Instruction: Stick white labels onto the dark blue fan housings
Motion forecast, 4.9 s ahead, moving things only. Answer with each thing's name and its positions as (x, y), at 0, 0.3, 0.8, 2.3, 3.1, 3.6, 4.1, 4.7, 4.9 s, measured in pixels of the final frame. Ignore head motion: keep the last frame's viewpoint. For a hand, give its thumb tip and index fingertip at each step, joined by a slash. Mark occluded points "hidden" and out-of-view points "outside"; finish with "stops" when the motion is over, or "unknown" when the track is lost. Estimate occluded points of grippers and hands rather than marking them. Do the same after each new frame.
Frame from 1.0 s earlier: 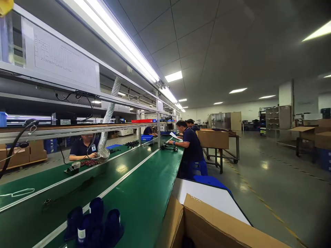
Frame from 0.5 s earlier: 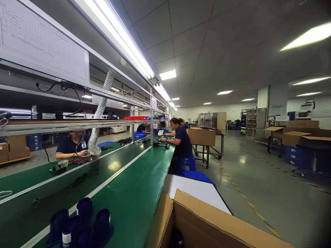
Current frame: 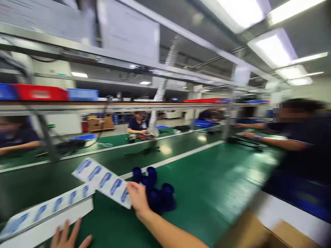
white sheet of printed labels: (102, 182) (89, 205) (78, 244) outside outside outside (101, 239) (106, 236) (107, 235)
left hand: (86, 233)/(82, 216) (80, 223)/(76, 203) outside (97, 247)/outside outside outside outside outside outside
right hand: (124, 182)/(123, 185) (110, 208)/(106, 208) (109, 241)/(110, 244) (108, 245)/(110, 246) outside (108, 241)/(113, 244) (117, 232)/(122, 236) (105, 242)/(111, 243) (106, 241)/(111, 242)

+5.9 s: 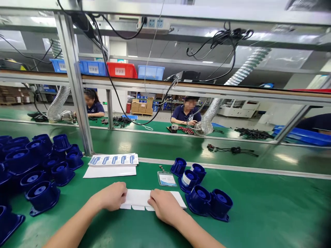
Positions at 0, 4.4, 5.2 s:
white sheet of printed labels: (151, 199) (121, 170) (121, 170)
dark blue fan housing: hidden (153, 199) (141, 190)
white and blue label: hidden (156, 166) (157, 181)
right hand: (152, 200)/(153, 202) (149, 208)/(159, 174) (163, 189)/(162, 183)

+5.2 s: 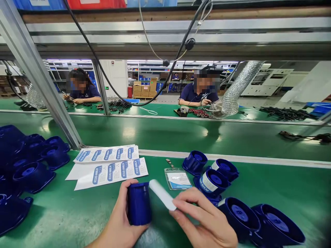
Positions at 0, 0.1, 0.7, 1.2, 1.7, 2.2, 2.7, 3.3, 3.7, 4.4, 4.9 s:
white and blue label: (162, 195) (161, 198) (156, 214) stops
left hand: (151, 218)/(136, 184) (151, 219)/(136, 184) (153, 225)/(139, 187) (153, 225)/(140, 187) (152, 227)/(140, 187) (152, 226)/(140, 187) (153, 226)/(141, 187) (151, 228)/(140, 187) (150, 228)/(140, 187) (150, 229)/(140, 187) (149, 230)/(140, 187)
right hand: (174, 207)/(171, 204) (173, 206)/(172, 205) (163, 212)/(165, 216) (164, 215)/(163, 218) (164, 215)/(164, 218) (164, 214)/(164, 218) (165, 215)/(165, 218) (164, 215)/(164, 218) (163, 214)/(164, 218) stops

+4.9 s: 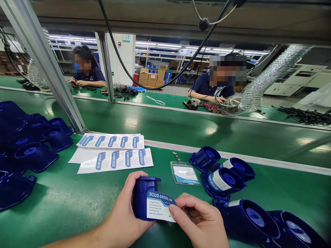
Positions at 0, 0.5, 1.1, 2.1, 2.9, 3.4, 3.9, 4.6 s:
dark blue fan housing: (146, 198) (146, 198) (146, 198) (155, 208) (156, 209) (156, 202) (150, 195) (151, 203)
white and blue label: (161, 207) (161, 206) (161, 206) (170, 221) (167, 222) (165, 207) (156, 195) (157, 201)
left hand: (154, 221)/(146, 178) (155, 221)/(146, 178) (154, 221)/(146, 178) (154, 215)/(158, 191) (154, 219)/(162, 194) (164, 218)/(152, 179) (152, 216)/(149, 173) (151, 216)/(147, 193)
right hand: (170, 206)/(170, 210) (170, 205)/(171, 209) (170, 203)/(172, 209) (160, 207)/(160, 179) (154, 232)/(162, 193) (161, 202)/(162, 178) (161, 225)/(156, 191) (156, 228)/(152, 194)

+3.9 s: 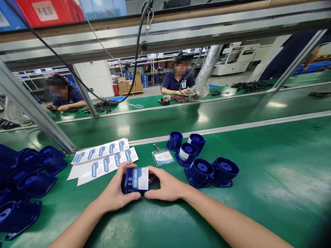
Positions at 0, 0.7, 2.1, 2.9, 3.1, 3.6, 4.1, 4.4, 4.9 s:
dark blue fan housing: (137, 180) (137, 184) (136, 188) (136, 188) (136, 188) (138, 197) (140, 197) (139, 198) (140, 200)
white and blue label: (141, 178) (141, 182) (140, 187) (140, 186) (140, 186) (143, 198) stops
left hand: (140, 193)/(133, 165) (139, 193)/(134, 179) (140, 199)/(135, 184) (140, 197)/(136, 188) (141, 197)/(136, 174) (144, 193)/(137, 167) (138, 177)/(136, 165) (131, 176)/(134, 168) (131, 183)/(136, 170)
right hand: (146, 196)/(140, 176) (141, 197)/(137, 178) (141, 203)/(136, 179) (141, 199)/(137, 179) (141, 199)/(137, 179) (142, 190)/(140, 183) (140, 189)/(143, 188) (136, 216)/(140, 191) (135, 217)/(144, 196)

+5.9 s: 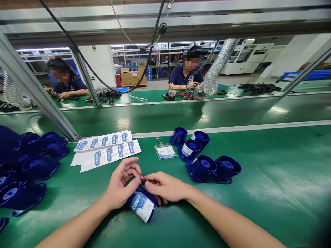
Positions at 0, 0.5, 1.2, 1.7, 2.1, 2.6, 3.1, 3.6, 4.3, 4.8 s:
dark blue fan housing: (141, 203) (142, 198) (138, 178) (139, 179) (140, 175) (139, 179) (140, 178) (141, 177) (141, 178) (142, 175)
white and blue label: (142, 206) (144, 201) (137, 182) (139, 182) (140, 178) (136, 183) (136, 181) (139, 177) stops
left hand: (140, 177)/(139, 162) (137, 170)/(137, 161) (127, 164)/(132, 158) (142, 175)/(132, 161) (151, 185)/(131, 157) (131, 166)/(138, 159) (137, 172)/(134, 159) (142, 177)/(131, 159) (139, 174)/(137, 162) (151, 194)/(138, 157)
right hand: (144, 182)/(144, 188) (156, 228)/(137, 167) (144, 193)/(141, 157) (144, 195)/(145, 153) (142, 190)/(145, 149) (139, 197)/(141, 159) (144, 195)/(141, 157) (147, 193)/(141, 156) (145, 194)/(138, 160) (145, 194)/(142, 156)

